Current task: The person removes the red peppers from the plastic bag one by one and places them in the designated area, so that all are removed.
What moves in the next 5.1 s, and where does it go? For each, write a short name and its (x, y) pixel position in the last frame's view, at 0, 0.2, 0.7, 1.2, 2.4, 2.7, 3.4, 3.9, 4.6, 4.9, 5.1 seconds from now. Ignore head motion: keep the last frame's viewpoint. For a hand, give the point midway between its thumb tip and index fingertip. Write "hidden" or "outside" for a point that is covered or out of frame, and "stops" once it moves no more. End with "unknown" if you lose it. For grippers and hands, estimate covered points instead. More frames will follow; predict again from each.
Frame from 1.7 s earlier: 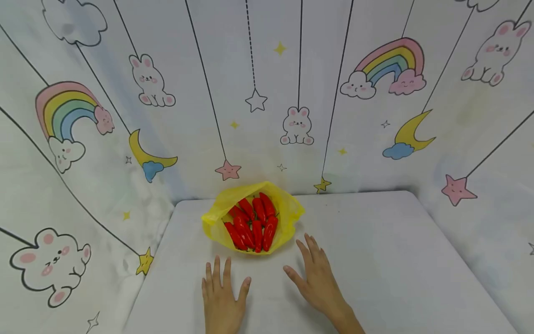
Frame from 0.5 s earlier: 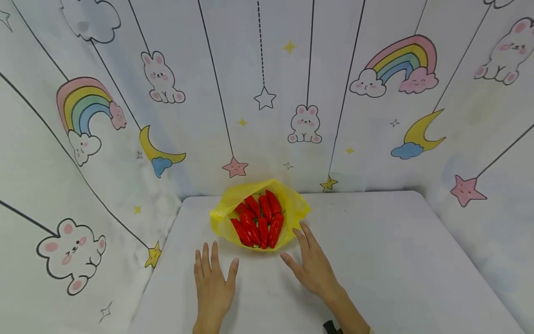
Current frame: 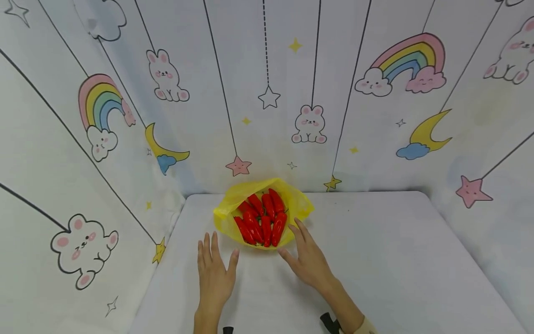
red chili pepper: (279, 228) (279, 228) (279, 228) (279, 228) (279, 228) (277, 225) (277, 227) (280, 227) (285, 224) (294, 221) (303, 219)
left hand: (227, 243) (225, 241) (221, 233) (217, 224) (226, 219) stops
right hand: (285, 238) (282, 237) (278, 233) (276, 231) (282, 232) (279, 231) (279, 229) (281, 229) (288, 221) (297, 219) (305, 216)

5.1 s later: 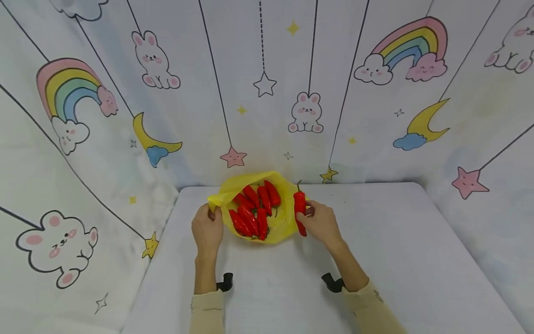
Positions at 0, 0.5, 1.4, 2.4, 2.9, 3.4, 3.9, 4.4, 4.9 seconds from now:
red chili pepper: (300, 212) (324, 207) (342, 210) (350, 210) (350, 208) (347, 207) stops
right hand: (302, 210) (327, 203) (345, 208) (353, 211) (354, 213) (351, 212) (350, 202) (337, 194) (320, 193)

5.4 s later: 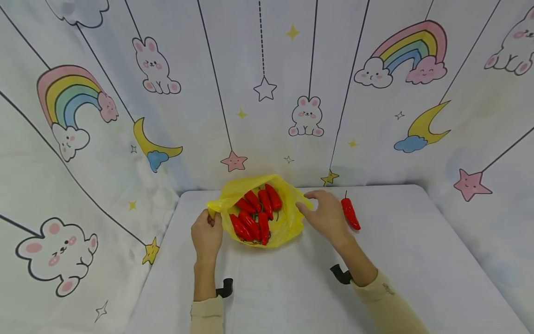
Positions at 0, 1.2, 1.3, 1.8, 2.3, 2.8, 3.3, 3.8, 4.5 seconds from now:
red chili pepper: (264, 227) (264, 227) (264, 227) (263, 226) (263, 225) (265, 224) (268, 220) (273, 217) (289, 204)
right hand: (303, 202) (273, 221) (272, 222) (267, 229) (266, 230) (269, 230) (273, 226) (278, 221) (294, 209)

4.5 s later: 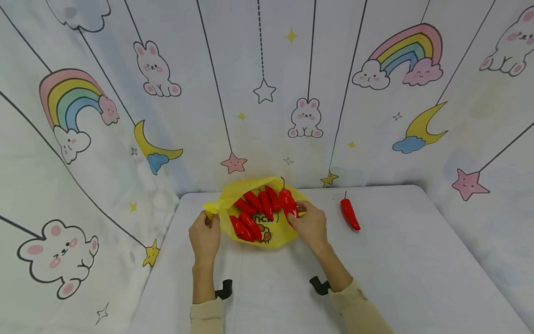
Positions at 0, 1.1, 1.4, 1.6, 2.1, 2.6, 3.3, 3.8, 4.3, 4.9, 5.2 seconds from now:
red chili pepper: (289, 205) (311, 202) (317, 202) (323, 203) (330, 209) (336, 212) (343, 213) (347, 213) stops
right hand: (294, 210) (316, 207) (323, 206) (328, 207) (336, 212) (342, 216) (351, 217) (357, 220) (358, 212) (330, 207) (317, 209)

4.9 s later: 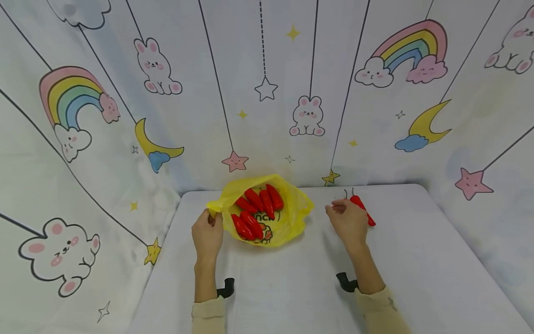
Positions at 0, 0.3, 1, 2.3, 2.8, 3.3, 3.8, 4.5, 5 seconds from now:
red chili pepper: (251, 225) (251, 225) (251, 225) (251, 225) (250, 222) (252, 221) (257, 221) (280, 211) (301, 203)
right hand: (332, 206) (318, 208) (285, 216) (258, 226) (258, 228) (261, 225) (268, 227) (291, 218) (312, 211)

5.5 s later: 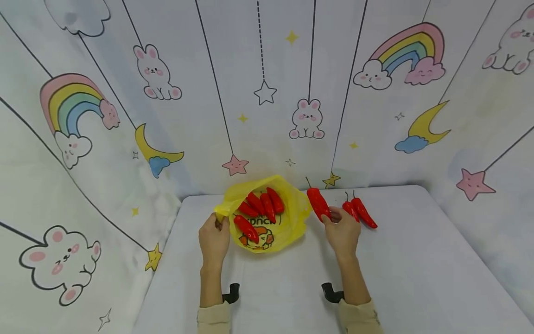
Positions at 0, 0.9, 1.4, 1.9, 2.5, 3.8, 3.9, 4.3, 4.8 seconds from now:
red chili pepper: (319, 204) (334, 211) (342, 215) (342, 218) (342, 223) stops
right hand: (329, 212) (344, 219) (352, 222) (354, 226) (361, 221) (282, 217) (277, 219) (264, 219) (252, 226)

